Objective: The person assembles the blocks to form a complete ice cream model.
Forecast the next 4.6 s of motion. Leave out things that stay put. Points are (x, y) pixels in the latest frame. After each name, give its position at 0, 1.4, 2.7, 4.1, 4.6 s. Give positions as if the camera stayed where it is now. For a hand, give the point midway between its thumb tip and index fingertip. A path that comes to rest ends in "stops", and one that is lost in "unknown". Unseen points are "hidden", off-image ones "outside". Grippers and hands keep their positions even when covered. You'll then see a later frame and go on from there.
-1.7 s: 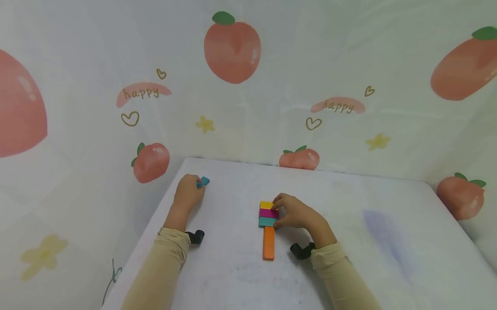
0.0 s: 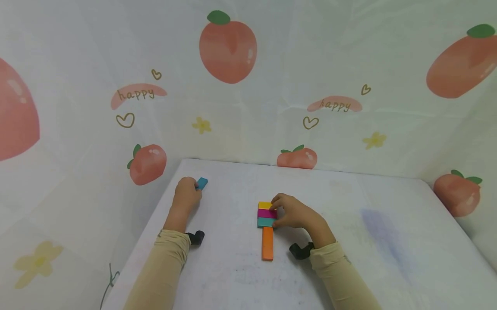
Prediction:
blue rectangular block: (201, 183) (227, 189) (250, 195) (264, 198) (267, 198)
left hand: (194, 189) (218, 193) (242, 199) (256, 202) (259, 203)

